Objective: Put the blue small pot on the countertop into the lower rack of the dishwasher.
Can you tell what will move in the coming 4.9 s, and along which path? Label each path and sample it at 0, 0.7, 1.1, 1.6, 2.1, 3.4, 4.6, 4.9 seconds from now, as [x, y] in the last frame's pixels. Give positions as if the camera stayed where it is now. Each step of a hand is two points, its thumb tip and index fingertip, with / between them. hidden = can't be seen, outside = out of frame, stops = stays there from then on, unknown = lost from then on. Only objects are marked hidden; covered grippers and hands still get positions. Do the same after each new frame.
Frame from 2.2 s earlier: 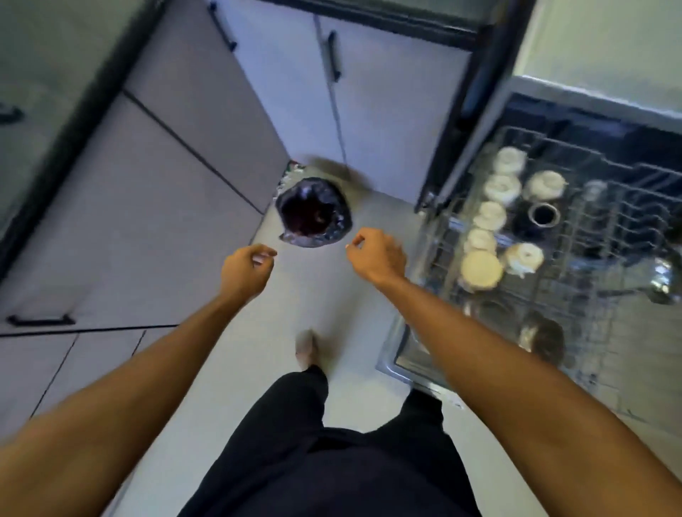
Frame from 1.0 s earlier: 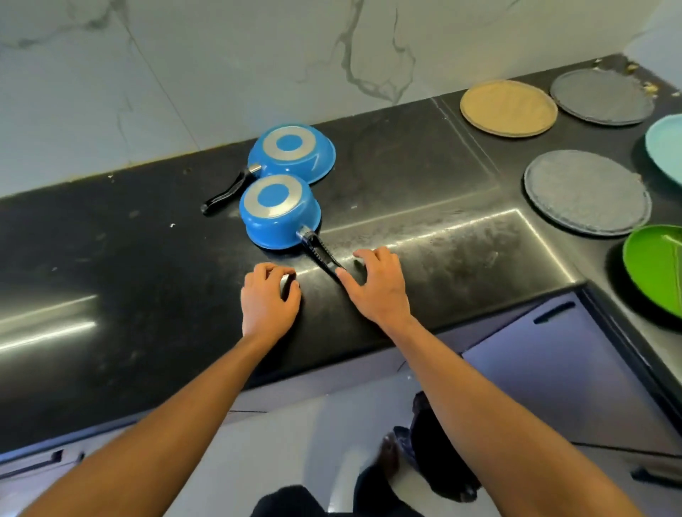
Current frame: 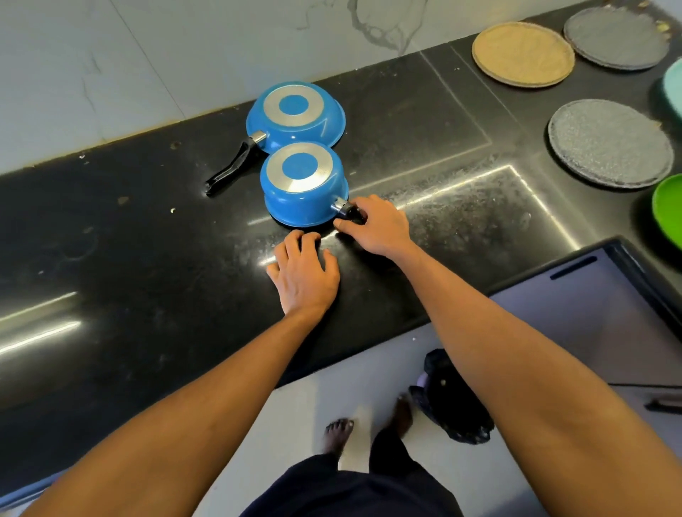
small blue saucepan: [304, 183] [494, 286] outside outside outside outside outside outside
left hand: [326, 252]/[317, 239] [382, 286]/[383, 275] outside outside outside outside outside outside
right hand: [335, 221]/[349, 216] [497, 348]/[503, 342] outside outside outside outside outside outside

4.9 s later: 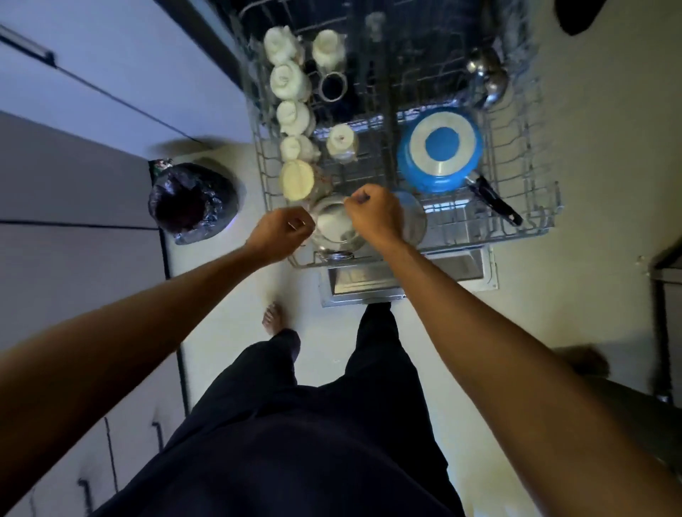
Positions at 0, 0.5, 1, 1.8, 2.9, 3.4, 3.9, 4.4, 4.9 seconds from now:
blue frying pan: hidden hidden outside outside outside outside outside outside [197, 130]
left hand: [308, 228]/[310, 230] [86, 314]/[98, 312] outside outside outside outside outside [19, 285]/[29, 277] [219, 246]/[224, 236]
right hand: [349, 202]/[352, 208] [120, 279]/[128, 284] outside outside outside outside outside outside [264, 177]/[289, 178]

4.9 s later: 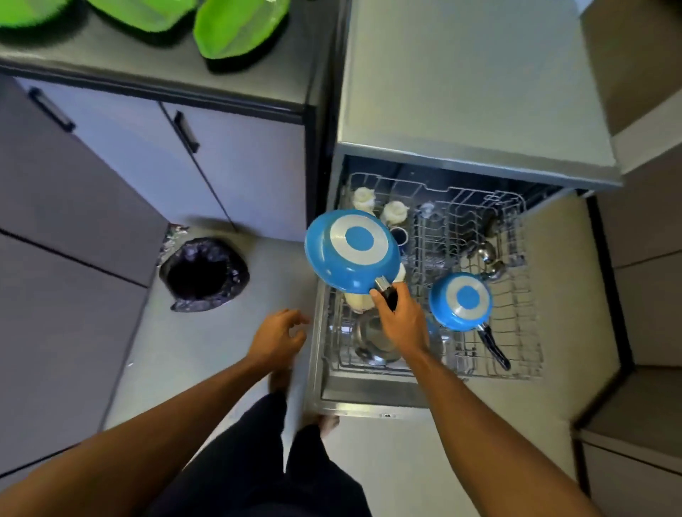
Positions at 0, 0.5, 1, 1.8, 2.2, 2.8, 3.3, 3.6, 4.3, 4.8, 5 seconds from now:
blue frying pan: [353, 250] [435, 228] [466, 222] [447, 227] stops
upper dishwasher rack: [435, 277] [435, 277] [435, 277] [435, 277] [435, 277] [435, 277] [433, 276] [435, 276] [439, 269] [440, 237] [443, 227]
left hand: [302, 332]/[307, 324] [356, 281]/[343, 259] [360, 257]/[342, 249] [360, 256]/[346, 253] [363, 255]/[347, 253] [415, 308]/[415, 298] [419, 372]/[419, 369] [415, 375]/[415, 370] [407, 363]/[408, 362] [415, 316]/[407, 315] [413, 310]/[410, 305]
right hand: [374, 291]/[387, 296] [441, 267]/[452, 277] [477, 254]/[483, 257] [460, 261]/[466, 261] [462, 261]/[464, 261] [448, 286]/[447, 288] [428, 369]/[430, 371] [429, 374]/[428, 370] [433, 364]/[429, 364] [427, 321]/[427, 319] [429, 309]/[428, 308]

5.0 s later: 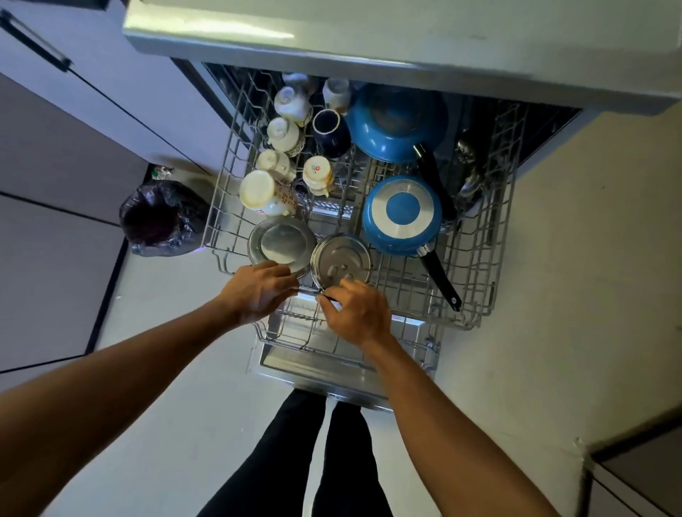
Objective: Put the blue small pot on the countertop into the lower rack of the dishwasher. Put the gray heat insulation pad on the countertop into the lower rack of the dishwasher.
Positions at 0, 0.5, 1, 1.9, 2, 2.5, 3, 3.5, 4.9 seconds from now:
upper dishwasher rack: [362, 179] [367, 148] [374, 132] [382, 130] [382, 128] [382, 114] [382, 108] [375, 115] [375, 115]
left hand: [294, 294]/[296, 287] [301, 249]/[303, 245] [316, 180]/[318, 181] [334, 125]/[332, 128] [334, 123]/[331, 126] [348, 182]/[335, 120] [340, 175]/[335, 121] [203, 304]/[206, 308] outside
right hand: [320, 296]/[326, 293] [331, 248]/[336, 244] [349, 182]/[358, 184] [355, 125]/[370, 136] [357, 126]/[370, 134] [360, 161]/[375, 121] [353, 171]/[371, 118] [291, 286]/[294, 287] outside

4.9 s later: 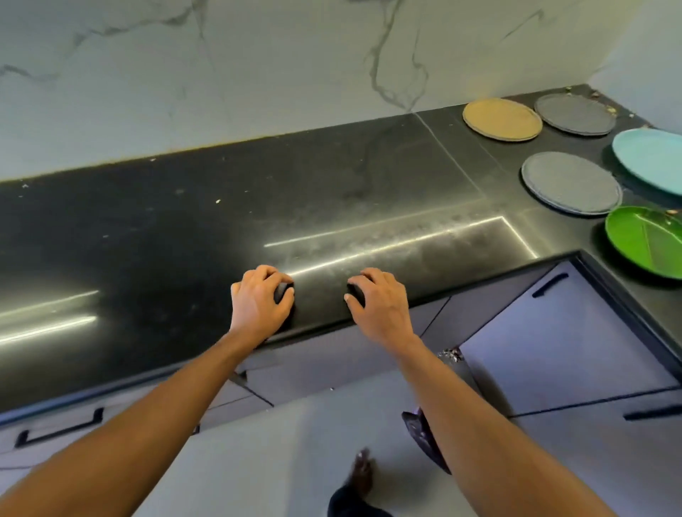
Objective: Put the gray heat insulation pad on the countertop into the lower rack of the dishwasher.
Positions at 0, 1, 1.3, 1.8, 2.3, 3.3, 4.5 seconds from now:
gray speckled round pad: [571, 182] [584, 142] [548, 134] [536, 151] [545, 159] outside outside
left hand: [288, 291]/[289, 285] [499, 167]/[497, 166] [504, 157]/[491, 152] [499, 161]/[492, 155] [495, 171]/[487, 161] [464, 490]/[466, 491] outside
right hand: [349, 296]/[352, 284] [538, 185]/[556, 182] [522, 179]/[529, 179] [554, 180]/[563, 189] [571, 179]/[570, 182] outside outside

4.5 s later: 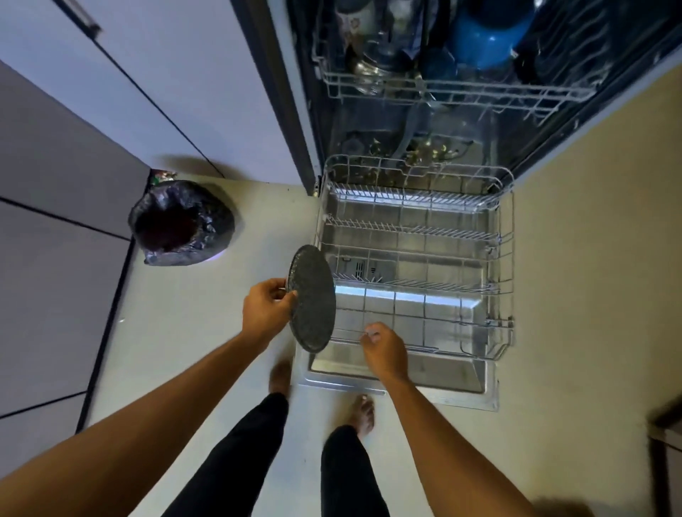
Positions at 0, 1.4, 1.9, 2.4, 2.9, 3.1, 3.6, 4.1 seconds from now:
gray speckled round pad: [311, 298] [313, 280] [317, 285] [318, 283] [315, 284] [315, 284] hidden hidden
left hand: [299, 289]/[298, 285] [295, 280]/[291, 272] [303, 282]/[299, 275] [302, 286]/[298, 279] [274, 294]/[276, 292] [240, 290]/[249, 290] outside outside
right hand: [362, 335]/[364, 332] [358, 317]/[361, 330] [358, 318]/[360, 330] [360, 319]/[361, 330] [349, 322]/[350, 332] [329, 310]/[325, 315] [40, 114]/[37, 117] outside

